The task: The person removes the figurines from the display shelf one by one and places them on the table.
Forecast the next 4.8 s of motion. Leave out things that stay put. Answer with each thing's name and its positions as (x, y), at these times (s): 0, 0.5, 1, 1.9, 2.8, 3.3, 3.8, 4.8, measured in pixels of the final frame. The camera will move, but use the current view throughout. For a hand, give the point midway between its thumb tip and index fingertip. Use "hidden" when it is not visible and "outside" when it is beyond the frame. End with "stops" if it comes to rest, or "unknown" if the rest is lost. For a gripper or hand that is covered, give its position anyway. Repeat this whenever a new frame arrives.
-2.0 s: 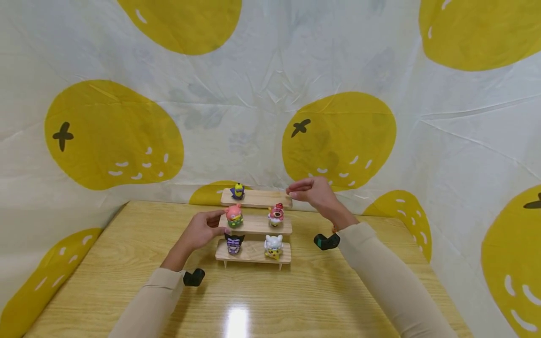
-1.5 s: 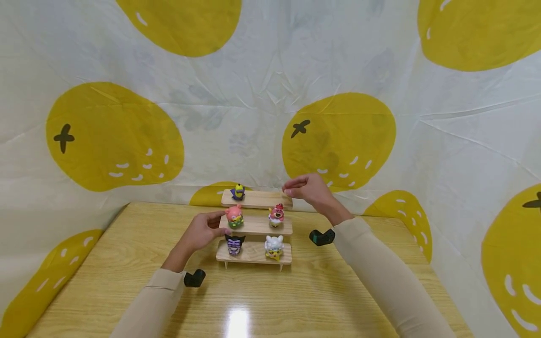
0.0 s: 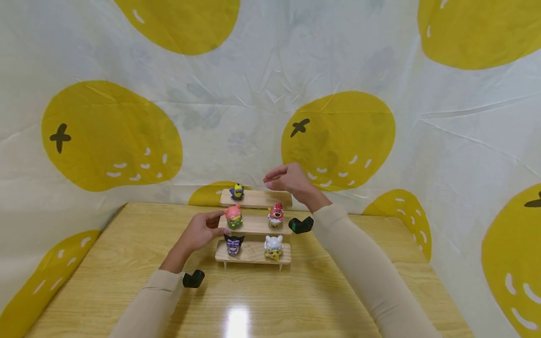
yellow and dark blue figurine: (237, 192) (237, 192) (237, 192) (237, 193) (246, 190) (252, 188) (258, 189) (266, 191)
right hand: (270, 182) (262, 183) (252, 184) (238, 190) (248, 188) (254, 187) (260, 186) (269, 189)

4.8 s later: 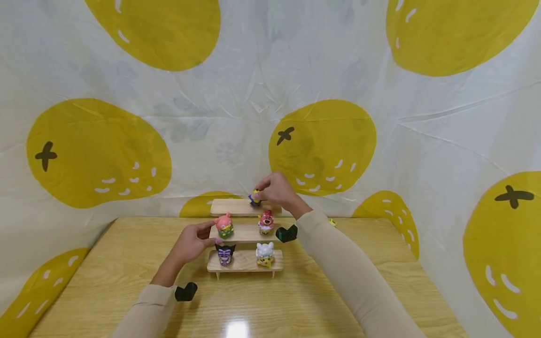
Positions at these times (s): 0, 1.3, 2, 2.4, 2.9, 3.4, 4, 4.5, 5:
yellow and dark blue figurine: (255, 198) (263, 200) (269, 200) (271, 200) (275, 199) (278, 200) (284, 199) (287, 199) (291, 199)
right hand: (257, 195) (266, 196) (271, 196) (273, 196) (278, 195) (282, 196) (287, 196) (291, 196) (295, 197)

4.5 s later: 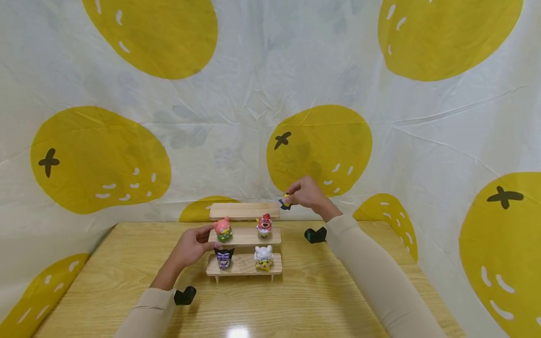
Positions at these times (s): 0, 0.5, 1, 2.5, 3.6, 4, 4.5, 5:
yellow and dark blue figurine: (285, 202) (289, 203) (293, 204) (302, 210) (304, 216) (304, 219) (304, 222) (304, 225)
right hand: (288, 199) (292, 201) (296, 201) (306, 208) (308, 213) (308, 216) (308, 219) (309, 222)

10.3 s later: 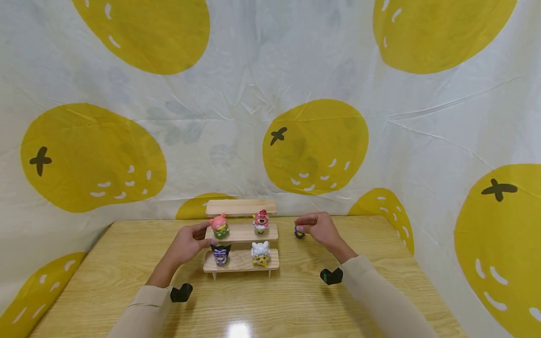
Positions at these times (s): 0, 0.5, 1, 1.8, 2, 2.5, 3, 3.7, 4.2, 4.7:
right hand: (302, 225) (300, 225) (295, 225) (285, 225) (282, 224) (275, 223) (267, 222) (260, 223) (264, 224) (269, 224)

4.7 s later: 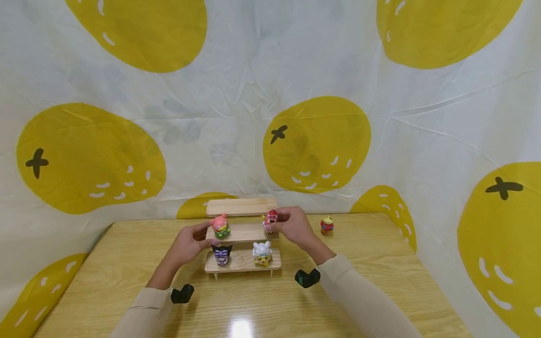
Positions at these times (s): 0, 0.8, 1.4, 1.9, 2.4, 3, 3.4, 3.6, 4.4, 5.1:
red and white bear figurine: (270, 222) (276, 222) (281, 222) (286, 221) (293, 222) (301, 224) (303, 225) (304, 225) (310, 226) (315, 227)
right hand: (271, 224) (276, 226) (281, 225) (286, 226) (293, 226) (300, 228) (304, 228) (306, 228) (312, 230) (316, 230)

